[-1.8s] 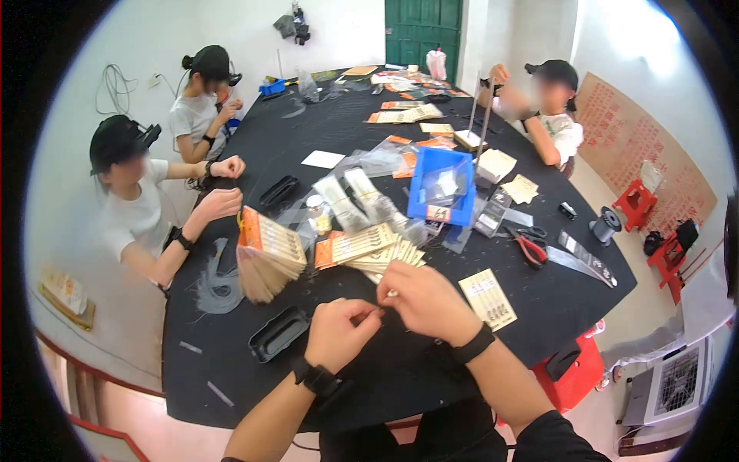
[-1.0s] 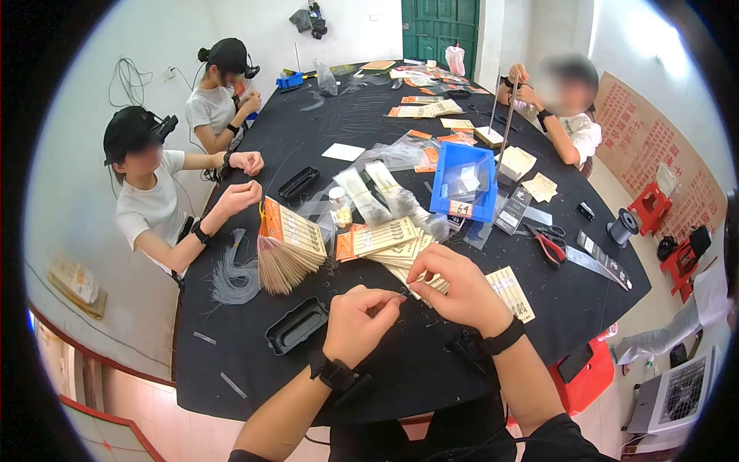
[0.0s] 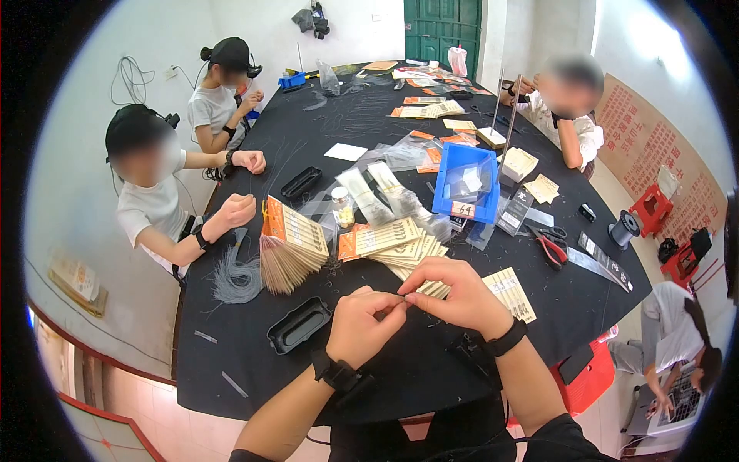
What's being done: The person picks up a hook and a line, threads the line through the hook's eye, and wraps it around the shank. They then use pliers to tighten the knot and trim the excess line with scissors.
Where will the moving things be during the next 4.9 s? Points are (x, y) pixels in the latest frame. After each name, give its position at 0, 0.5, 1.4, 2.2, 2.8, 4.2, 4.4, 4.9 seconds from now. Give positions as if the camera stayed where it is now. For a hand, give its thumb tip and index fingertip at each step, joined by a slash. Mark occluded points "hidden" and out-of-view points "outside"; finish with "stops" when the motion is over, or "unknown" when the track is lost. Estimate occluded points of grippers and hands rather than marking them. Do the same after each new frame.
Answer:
small fishing hook with line: (405, 298) (410, 300) (411, 301) (408, 302) (409, 311) (415, 320) stops
left hand: (404, 307)/(404, 302) (405, 310)/(410, 305) (406, 311)/(405, 307) (402, 310)/(404, 307) (402, 319)/(401, 316) (406, 329)/(407, 326) stops
right hand: (413, 297)/(410, 290) (413, 293)/(405, 282) (418, 300)/(402, 282) (418, 303)/(418, 292) (420, 311)/(420, 302) (422, 322)/(423, 315) stops

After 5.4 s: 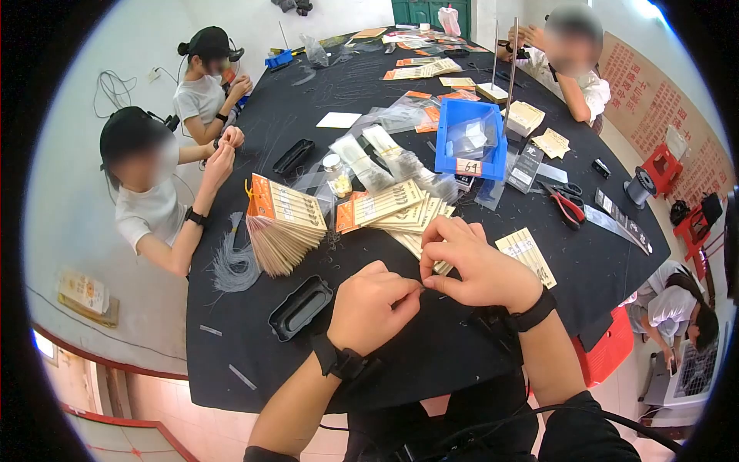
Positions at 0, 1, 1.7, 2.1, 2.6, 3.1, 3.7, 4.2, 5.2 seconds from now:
small fishing hook with line: (423, 286) (422, 286) (424, 288) (423, 288) (421, 289) (416, 271) (416, 273) (413, 270) (409, 268)
left hand: (414, 297)/(414, 291) (415, 297)/(414, 293) (417, 299)/(413, 297) (417, 297)/(410, 300) (415, 299)/(411, 298) (410, 276)/(418, 281) (407, 276)/(418, 279) (407, 274)/(418, 280) (399, 267)/(409, 277)
right hand: (432, 287)/(437, 279) (431, 288)/(434, 281) (433, 289)/(434, 284) (432, 287)/(432, 284) (427, 289)/(430, 286) (423, 271)/(425, 264) stops

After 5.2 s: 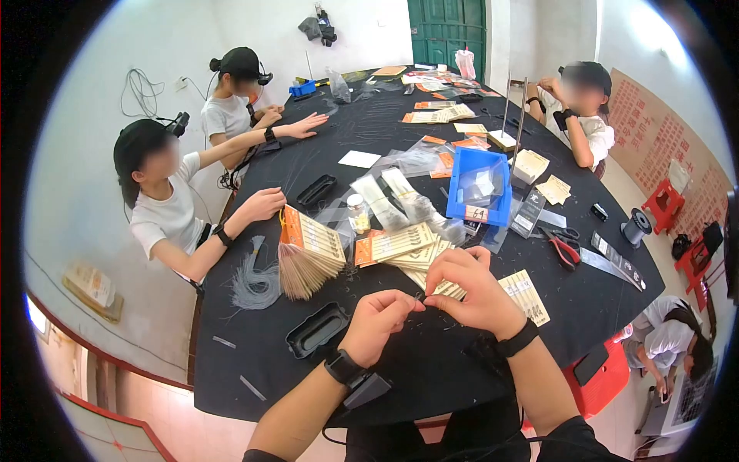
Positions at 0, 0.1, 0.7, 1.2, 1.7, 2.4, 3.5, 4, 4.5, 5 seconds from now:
red-handled pliers: (561, 247) (561, 247) (561, 247) (560, 245) (558, 243) (471, 319) (451, 311) (445, 316) (439, 320) (437, 313)
small fishing hook with line: (420, 300) (421, 300) (423, 302) (422, 305) (425, 302) (418, 297) (440, 327) stops
left hand: (412, 299)/(420, 308) (413, 299)/(421, 309) (414, 304)/(423, 311) (417, 306)/(423, 315) (418, 304)/(424, 312) (412, 300)/(421, 303) (433, 328)/(440, 334) (435, 332)/(439, 338) (437, 337)/(443, 338) (433, 340)/(439, 343)
right hand: (431, 304)/(435, 294) (430, 304)/(435, 295) (432, 304)/(434, 298) (537, 256)/(537, 248) (560, 256)/(565, 259) (473, 354)/(484, 352) (453, 332)/(455, 315) (449, 333)/(455, 321) (450, 339)/(456, 327) (451, 331)/(459, 318)

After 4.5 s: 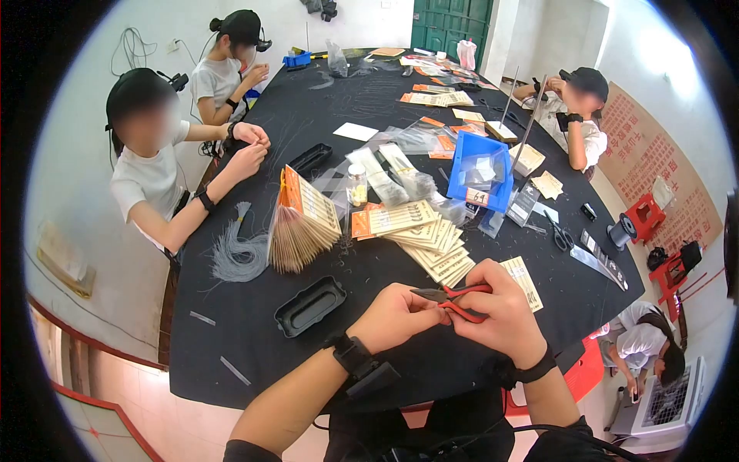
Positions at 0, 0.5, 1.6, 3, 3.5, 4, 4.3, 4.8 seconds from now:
red-handled pliers: (451, 298) (450, 291) (471, 311) (469, 313) (477, 325) (478, 331) (481, 328) (486, 331)
small fishing hook with line: (446, 310) (447, 310) (442, 295) (443, 296) (448, 302) (450, 306) stops
left hand: (442, 316)/(447, 318) (436, 319)/(441, 324) (435, 299)/(438, 303) (436, 301)/(440, 302) (439, 306)/(443, 305) (443, 309)/(448, 309) stops
right hand: (457, 319)/(465, 307) (459, 311)/(469, 297) (470, 341)/(483, 331) (472, 338)/(477, 338) (493, 325)/(505, 354) (502, 317)/(520, 344) (506, 345)/(512, 373) (515, 323)/(532, 353)

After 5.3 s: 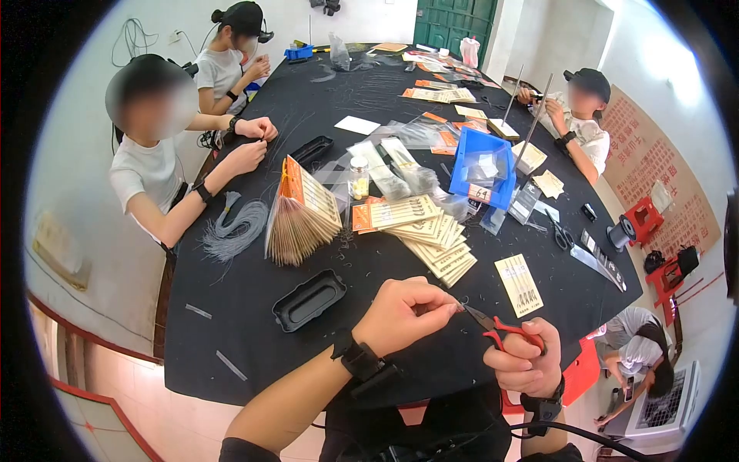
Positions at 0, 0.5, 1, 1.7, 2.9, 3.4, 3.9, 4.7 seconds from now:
red-handled pliers: (493, 328) (493, 334) (482, 335) (485, 345) (492, 299) hidden hidden hidden
small fishing hook with line: (463, 303) (460, 311) (457, 303) (461, 316) (448, 292) (427, 269) stops
left hand: (449, 313)/(453, 308) (449, 314)/(450, 311) (442, 309)/(448, 307) (451, 317)/(453, 316) (440, 297)/(443, 301) (413, 266)/(421, 270) (417, 272)/(425, 275) (424, 278)/(429, 279)
right hand: (527, 320)/(541, 353) (526, 325)/(542, 357) (520, 332)/(520, 379) (516, 354)/(511, 384) (489, 325)/(505, 327) (443, 277)/(449, 263) (441, 275)/(445, 268) (441, 267)/(443, 265)

